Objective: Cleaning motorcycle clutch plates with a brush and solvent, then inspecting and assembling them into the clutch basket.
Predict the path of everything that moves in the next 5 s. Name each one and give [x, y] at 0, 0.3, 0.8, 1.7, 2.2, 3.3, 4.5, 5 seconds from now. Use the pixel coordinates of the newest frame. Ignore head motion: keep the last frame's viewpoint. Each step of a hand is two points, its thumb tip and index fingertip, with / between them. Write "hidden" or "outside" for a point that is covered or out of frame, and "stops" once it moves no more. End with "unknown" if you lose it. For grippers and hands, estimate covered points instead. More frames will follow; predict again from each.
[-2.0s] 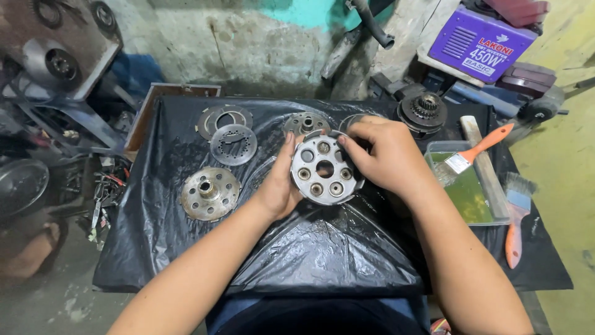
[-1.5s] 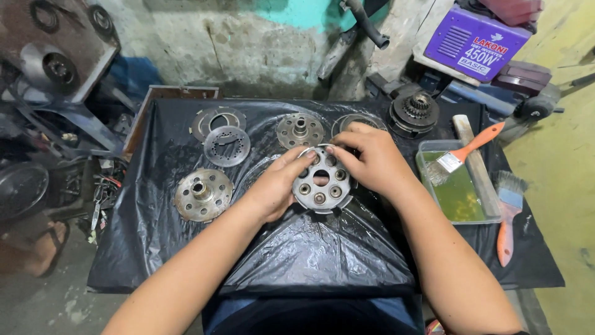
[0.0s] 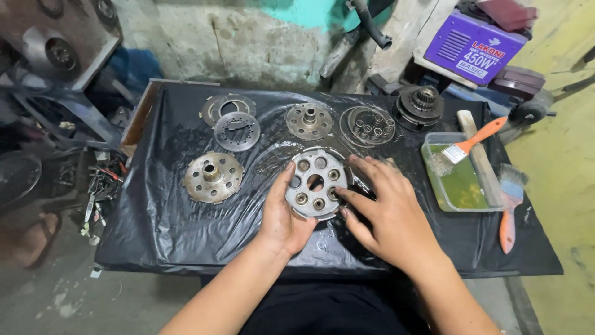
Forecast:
silver clutch basket with round holes: [317, 184] [320, 187] [321, 188] [327, 195] [327, 194] [332, 202] stops
left hand: [300, 159]/[318, 159] [304, 162]/[320, 162] [304, 164]/[322, 167] [310, 172]/[340, 173] [316, 165]/[332, 173] [325, 179]/[333, 172] stops
right hand: [341, 211]/[338, 192] [344, 209]/[341, 197] [344, 219]/[345, 207] [345, 222]/[343, 209] [350, 200]/[351, 193] [342, 190]/[344, 186] [344, 194]/[349, 189] [347, 199]/[343, 194]

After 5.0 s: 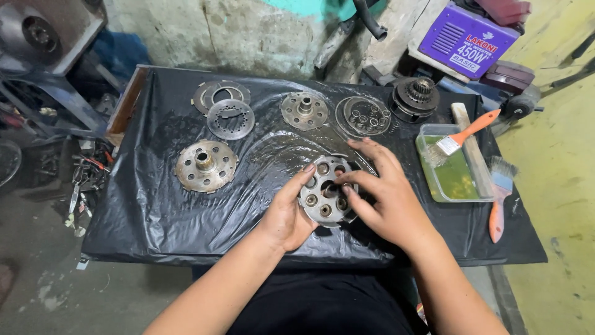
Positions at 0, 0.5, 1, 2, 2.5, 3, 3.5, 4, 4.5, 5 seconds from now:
silver clutch basket with round holes: [329, 191] [325, 187] [323, 185] [324, 186] [327, 187] [325, 185] [321, 186] [319, 184] [315, 179] [313, 181]
left hand: [318, 168]/[332, 161] [316, 165]/[332, 160] [313, 166]/[324, 156] [313, 165]/[328, 160] [314, 169]/[328, 161] [311, 165]/[325, 160] [307, 163]/[324, 159] [307, 160]/[322, 154] [299, 154]/[311, 151] [299, 153]/[311, 154]
right hand: [344, 189]/[340, 183] [341, 210]/[346, 203] [339, 204]/[345, 198] [340, 179]/[335, 170] [339, 169]/[341, 153] [350, 163]/[350, 149] [336, 196]/[332, 189] [335, 198]/[340, 187] [344, 202]/[350, 200] [340, 203]/[340, 199]

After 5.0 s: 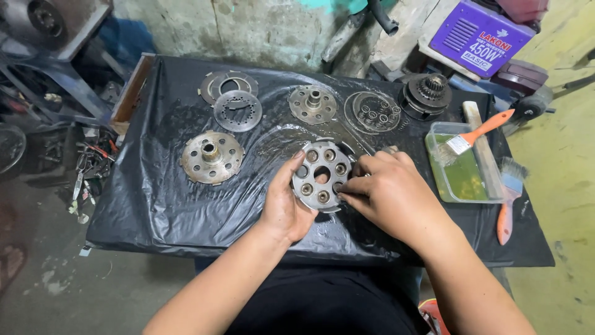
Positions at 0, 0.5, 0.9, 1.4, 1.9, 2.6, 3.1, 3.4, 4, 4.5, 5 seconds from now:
silver clutch basket with round holes: [323, 176] [318, 173] [318, 174] [319, 175] [317, 174] [319, 174] [320, 175] [320, 175] [318, 174] [331, 182] [344, 178]
left hand: [310, 147]/[321, 148] [298, 148]/[314, 148] [292, 151]/[321, 147] [294, 151]/[323, 147] [293, 151]/[322, 145] [296, 151]/[322, 148] [296, 150]/[316, 151] [298, 151]/[314, 150] [291, 151]/[323, 146] [311, 140]/[339, 152] [310, 137]/[354, 153]
right hand: [348, 200]/[349, 195] [355, 189]/[352, 179] [346, 197]/[342, 187] [350, 192]/[342, 177] [350, 200]/[331, 188] [342, 207]/[324, 197] [340, 208]/[323, 198] [336, 208]/[306, 188] [352, 171]/[352, 132] [359, 162]/[373, 169] [370, 152]/[388, 161]

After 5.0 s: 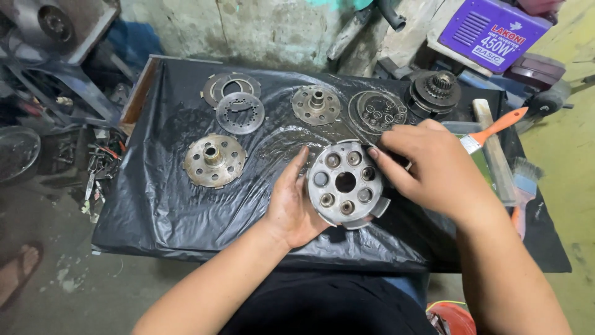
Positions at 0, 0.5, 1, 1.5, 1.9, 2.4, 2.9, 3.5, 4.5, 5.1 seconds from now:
silver clutch basket with round holes: [346, 183] [348, 164] [326, 138] [328, 142] stops
small steel coil spring: hidden hidden hidden hidden [358, 116] [356, 116] [346, 129] [346, 131] stops
left hand: [310, 142]/[356, 158] [320, 115]/[364, 129] [296, 100]/[336, 108] [292, 103]/[339, 112] [291, 104]/[336, 114] [293, 98]/[339, 110] [293, 104]/[337, 114] [294, 106]/[339, 117] [291, 104]/[340, 115] [288, 104]/[336, 115]
right hand: [373, 157]/[392, 165] [368, 124]/[403, 132] [415, 124]/[413, 110] [404, 107]/[413, 96] [357, 123]/[363, 108] [361, 118]/[357, 108] [350, 131]/[347, 125] [348, 142]/[341, 113] [388, 125]/[394, 109] [372, 121]/[374, 113]

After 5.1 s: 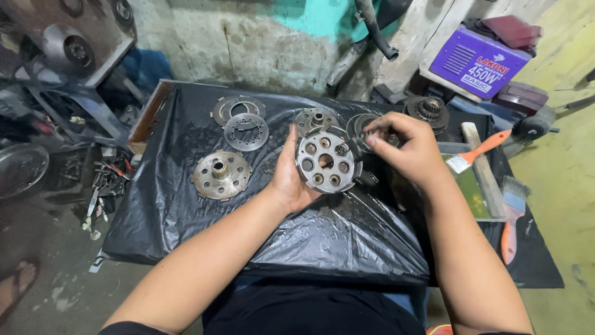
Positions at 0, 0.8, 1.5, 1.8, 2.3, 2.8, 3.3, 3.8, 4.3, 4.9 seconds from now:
small steel coil spring: [341, 149] [336, 143] [337, 143] [337, 143] [335, 143] [336, 143] [336, 142] [333, 139] [337, 143] [340, 147]
small steel coil spring: [375, 135] [343, 158] [372, 138] [363, 139] [343, 152] [342, 156] [341, 159] [341, 154] [344, 158] [346, 165]
left hand: [293, 123]/[335, 134] [289, 118]/[329, 126] [288, 120]/[330, 128] [287, 120]/[330, 127] [290, 119]/[331, 128] [290, 119]/[330, 127] [288, 121]/[327, 129] [283, 116]/[325, 123] [286, 120]/[326, 128] [290, 123]/[332, 132]
right hand: [368, 139]/[370, 132] [343, 163]/[346, 151] [375, 140]/[365, 127] [362, 146]/[360, 124] [342, 159]/[346, 138] [341, 162]/[343, 149] [344, 161]/[343, 151] [392, 117]/[389, 113] [377, 144]/[383, 131] [390, 115]/[395, 103]

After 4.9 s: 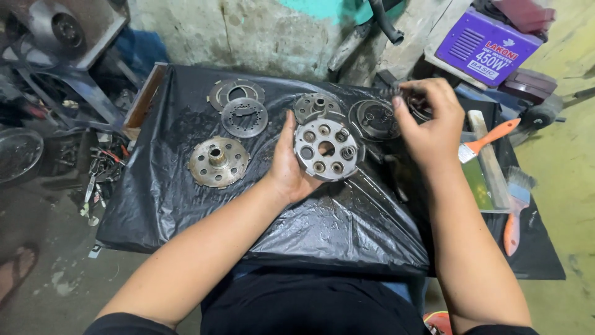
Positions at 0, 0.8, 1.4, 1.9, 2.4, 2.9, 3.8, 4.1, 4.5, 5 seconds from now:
silver clutch basket with round holes: [326, 148] [334, 156] [332, 154] [331, 152] [330, 153] [331, 154] [336, 160] [337, 160] [338, 161] [331, 152]
small steel coil spring: [342, 134] [351, 145] [348, 141] [347, 140] [347, 140] [347, 142] hidden hidden hidden [348, 139]
small steel coil spring: [348, 153] [355, 163] [353, 159] [353, 158] [352, 159] [351, 160] hidden hidden hidden [353, 158]
small steel coil spring: [390, 92] [335, 136] [332, 133] [331, 131] [331, 132] [331, 133] hidden hidden hidden [331, 131]
small steel coil spring: hidden hidden hidden [383, 102] [379, 115] [366, 118] [328, 141] [327, 143] [326, 142] [315, 137]
left hand: [290, 108]/[334, 118] [299, 110]/[348, 125] [298, 112]/[341, 122] [296, 110]/[340, 120] [296, 112]/[340, 121] [296, 110]/[341, 120] [302, 119]/[345, 130] [302, 116]/[350, 127] [304, 116]/[347, 128] [293, 114]/[338, 121]
right hand: [395, 100]/[401, 88] [367, 120]/[361, 117] [370, 123]/[371, 106] [376, 110]/[376, 93] [387, 120]/[374, 110] [371, 127]/[368, 110] [332, 143]/[334, 133] [330, 147]/[330, 135] [328, 148]/[325, 134] [402, 105]/[404, 90]

